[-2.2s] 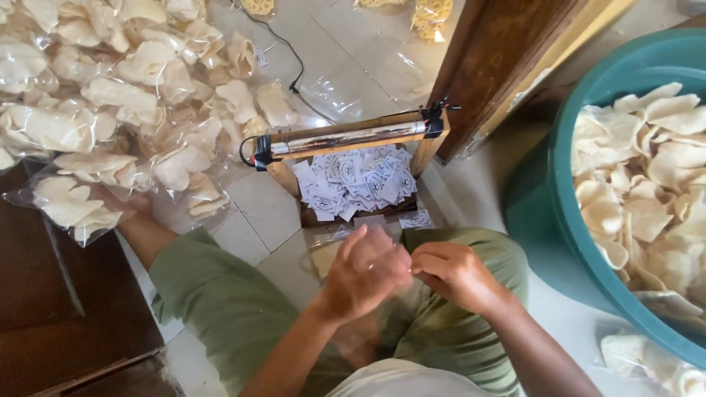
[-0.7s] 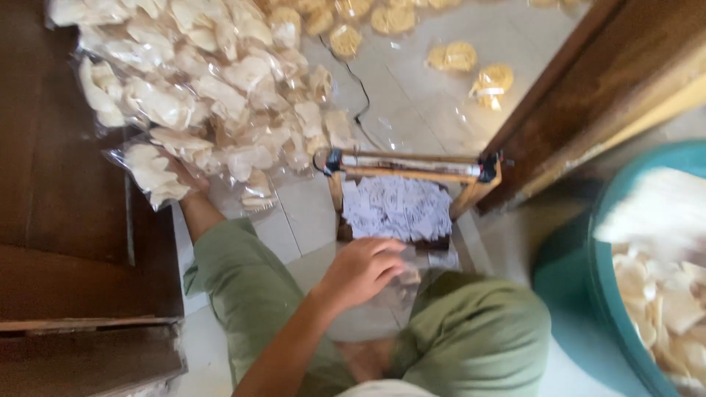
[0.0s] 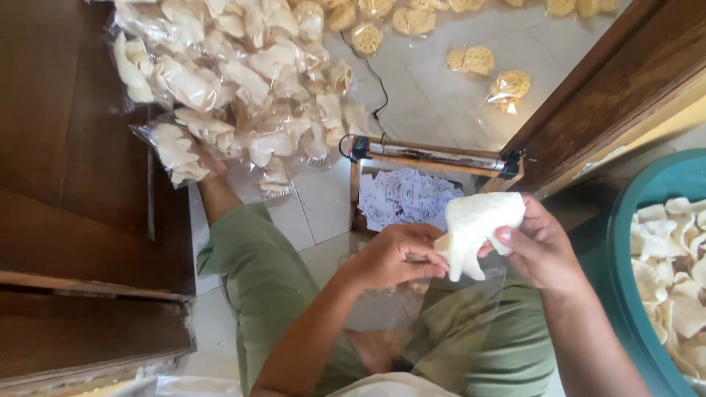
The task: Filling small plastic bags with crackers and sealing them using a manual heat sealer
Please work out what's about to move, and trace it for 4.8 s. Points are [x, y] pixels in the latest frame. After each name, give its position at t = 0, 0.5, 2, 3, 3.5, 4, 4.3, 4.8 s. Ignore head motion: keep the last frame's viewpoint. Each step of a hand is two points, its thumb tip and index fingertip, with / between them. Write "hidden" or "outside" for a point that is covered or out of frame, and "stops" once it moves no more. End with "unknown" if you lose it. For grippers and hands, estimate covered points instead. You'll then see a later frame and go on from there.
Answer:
clear plastic bag: [425, 289] [423, 270] [437, 270] [428, 225] [437, 228] [452, 240] [458, 260] [453, 249]
large white cracker: [480, 226] [464, 215] [442, 261] [428, 241] [437, 242] [449, 247] [453, 269] [447, 257]
curved white cracker: hidden hidden hidden hidden hidden [650, 203] [500, 221] [491, 202]
left hand: [441, 277]/[445, 269] [428, 250]/[435, 246] [431, 262]/[441, 259] [406, 266]/[433, 235] [422, 263]/[434, 239] [434, 277]/[449, 220] [428, 298]/[457, 248] [428, 292]/[450, 233]
right hand: [504, 233]/[500, 206] [516, 229]/[516, 212] [453, 252]/[447, 236] unknown

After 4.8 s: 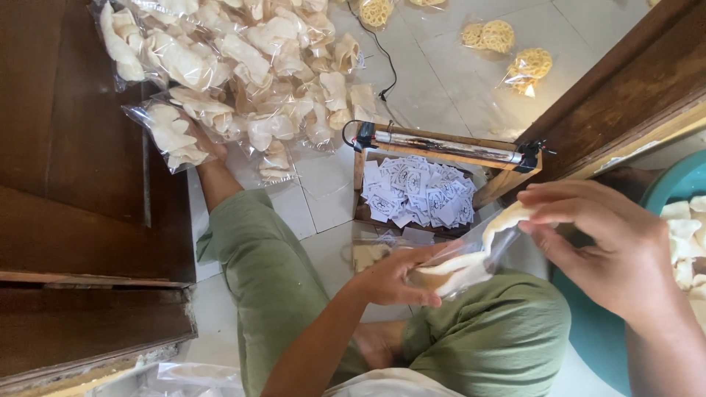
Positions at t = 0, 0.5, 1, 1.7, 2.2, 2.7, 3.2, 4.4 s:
clear plastic bag: [461, 262] [454, 227] [441, 235] [444, 242] [451, 241] [450, 255] [443, 246] [435, 198]
large white cracker: [455, 271] [442, 230] [433, 239] [436, 244] [443, 242] [448, 253] [435, 253] [433, 204]
curved white cracker: [507, 221] [481, 219] [451, 223] [456, 271] [459, 256] [452, 264] [440, 265] [436, 219]
left hand: [433, 307]/[458, 245] [433, 255]/[438, 205] [436, 257]/[439, 208] [428, 256]/[439, 216] [432, 233]/[426, 188] [426, 248]/[428, 246] [414, 217]/[410, 212] [407, 158]/[406, 163]
right hand: [531, 235]/[536, 225] [492, 213]/[498, 200] [465, 242]/[457, 217] [516, 217]/[519, 188] [476, 228]/[471, 223] [474, 267]/[478, 262] [490, 224]/[489, 225] [478, 170]/[476, 175]

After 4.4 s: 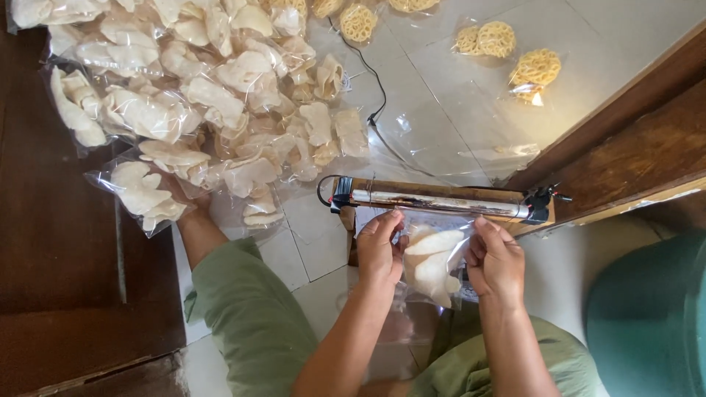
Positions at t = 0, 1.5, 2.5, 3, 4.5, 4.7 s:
clear plastic bag: [434, 256] [109, 99] hidden hidden hidden hidden
clear plastic bag: hidden hidden [408, 346] outside [439, 361] [449, 362]
left hand: [399, 211]/[397, 215] [84, 202]/[105, 174] [383, 318]/[428, 315] outside [425, 361]/[423, 356] [431, 367]/[432, 364]
right hand: [481, 219]/[479, 226] [529, 322]/[525, 314] [447, 344]/[447, 300] outside unknown

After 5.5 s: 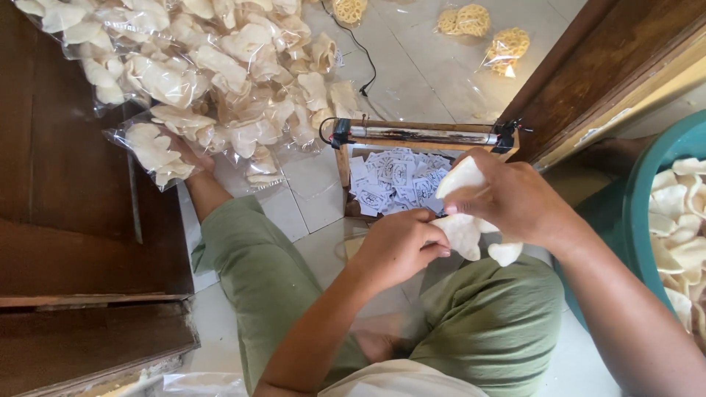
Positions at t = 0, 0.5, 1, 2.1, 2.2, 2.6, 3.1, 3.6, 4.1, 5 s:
clear plastic bag: [425, 281] [430, 289] [389, 296] [412, 259] [412, 259] [423, 261] [379, 304] [322, 273] [362, 278] [398, 269]
curled white cracker: [472, 193] [476, 204] [479, 246] [456, 207] [458, 205] [436, 256] [378, 307] [324, 283] [361, 284] [390, 274]
wavy white cracker: [461, 235] [464, 234] [436, 247] [328, 262] [328, 262] [328, 262] [328, 262] [390, 253] [441, 246] [442, 242]
left hand: [444, 254]/[442, 253] [454, 260]/[453, 258] [423, 272]/[420, 269] [422, 255]/[425, 249] [423, 256]/[427, 249] [430, 259]/[434, 248] [366, 325]/[385, 283] [316, 298]/[314, 270] [356, 318]/[358, 251] [387, 303]/[382, 245]
right hand: [455, 207]/[457, 177] [452, 168]/[474, 177] [482, 197]/[448, 205] [464, 210]/[490, 173] [467, 209]/[496, 156] [438, 235]/[430, 229] [394, 261]/[377, 256] [340, 250]/[337, 256] [441, 270]/[439, 260] [438, 264]/[447, 250]

